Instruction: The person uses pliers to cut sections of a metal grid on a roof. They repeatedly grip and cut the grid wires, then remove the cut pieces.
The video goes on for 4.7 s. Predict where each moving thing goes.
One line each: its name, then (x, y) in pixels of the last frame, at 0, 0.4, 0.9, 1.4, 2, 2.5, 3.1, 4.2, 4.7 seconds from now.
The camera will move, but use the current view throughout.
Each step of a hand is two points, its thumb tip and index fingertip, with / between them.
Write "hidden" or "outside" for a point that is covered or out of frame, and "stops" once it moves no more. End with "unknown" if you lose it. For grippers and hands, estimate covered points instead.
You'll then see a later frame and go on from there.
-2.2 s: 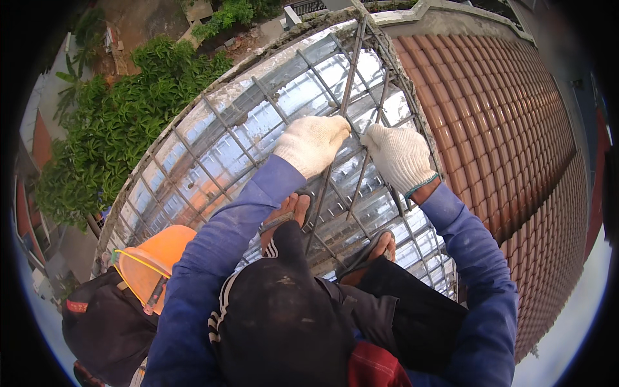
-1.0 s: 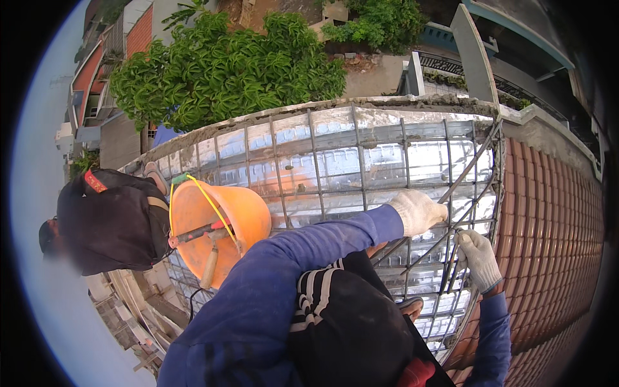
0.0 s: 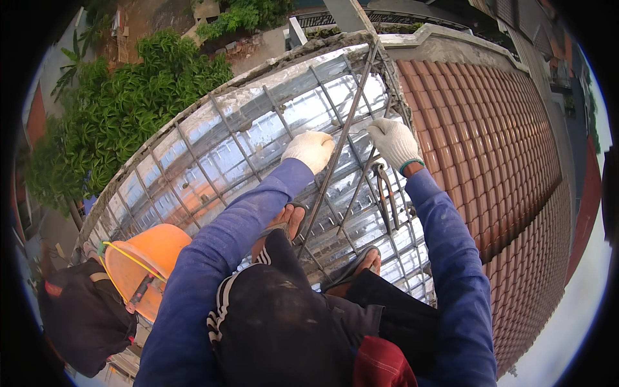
left hand: (329, 141)/(326, 144) (332, 146)/(334, 154) (338, 133)/(340, 138) (344, 135)/(341, 135) (341, 133)/(340, 131) (341, 128)/(343, 129) (348, 129)/(341, 126) (352, 123)/(349, 124) (357, 115)/(348, 125)
right hand: (373, 128)/(373, 128) (361, 127)/(357, 127) (359, 129)/(362, 131) (352, 133)/(350, 135) (359, 142)/(347, 142) (353, 142)/(350, 138) (349, 137)/(350, 132) (347, 131)/(345, 139) (349, 132)/(347, 142)

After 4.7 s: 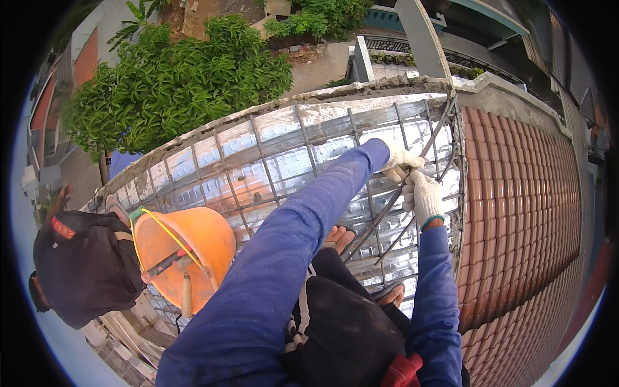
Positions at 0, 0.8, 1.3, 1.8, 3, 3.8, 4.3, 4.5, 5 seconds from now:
long-handled metal pliers: (428, 243) (428, 243) (426, 236) (446, 217) (438, 196) (435, 194) (430, 190) (430, 191) (426, 202)
left hand: (424, 159)/(410, 165) (420, 169)/(400, 170) (413, 168)/(410, 168) (415, 171)/(414, 170) (419, 172)/(404, 174) (418, 174)/(409, 175) (418, 175)/(412, 175) (417, 175)/(409, 176) (424, 163)/(406, 168)
right hand: (412, 173)/(407, 181) (440, 188)/(428, 204) (417, 264)/(437, 242) (453, 233)/(453, 220) (455, 221)/(451, 196) (449, 216)/(450, 198) (453, 215)/(456, 192) (449, 214)/(459, 207) (427, 226)/(434, 230)

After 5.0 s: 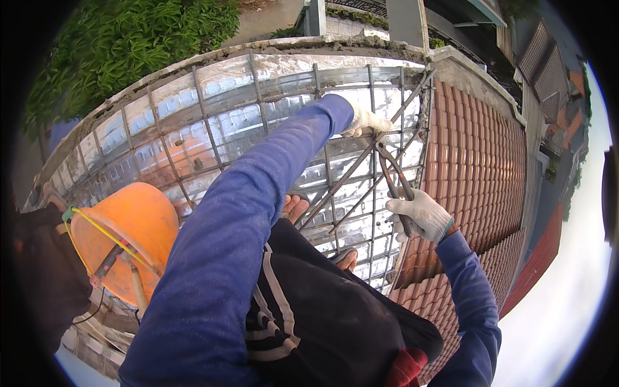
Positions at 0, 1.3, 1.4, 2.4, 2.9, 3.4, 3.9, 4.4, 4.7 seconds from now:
long-handled metal pliers: (395, 178) (401, 175) (402, 174) (393, 176) (392, 180) (356, 230) (371, 241) (352, 269) (356, 269)
left hand: (387, 131)/(365, 132) (389, 129)/(361, 130) (389, 129)/(361, 129) (390, 130)/(363, 131) (381, 123)/(367, 132) (370, 139)/(350, 127) (364, 142)/(348, 120) (351, 200)/(338, 195) (351, 198)/(338, 198)
right hand: (390, 201)/(394, 202) (408, 197)/(408, 199) (409, 197)/(411, 196) (397, 210)/(408, 195) (392, 195)/(384, 207) (359, 253)/(357, 229) (364, 256)/(375, 244) (336, 280)/(354, 276) (344, 277)/(358, 274)

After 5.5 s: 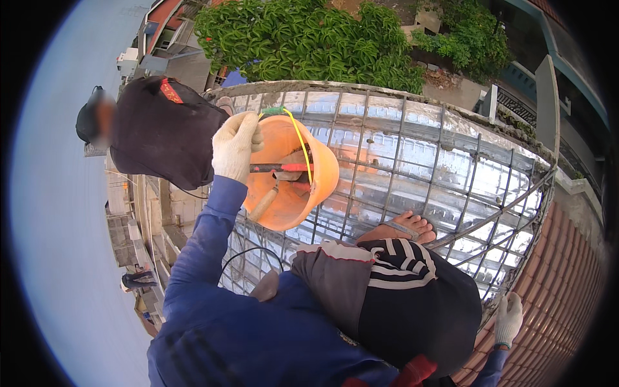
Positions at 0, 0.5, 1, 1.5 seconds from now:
left hand: (253, 117)/(256, 117) (253, 201)/(259, 200) (255, 200)/(249, 200) (258, 197)/(253, 204)
right hand: (505, 300)/(512, 297) (510, 256)/(531, 248) (503, 250)/(522, 241) (510, 256)/(525, 241)

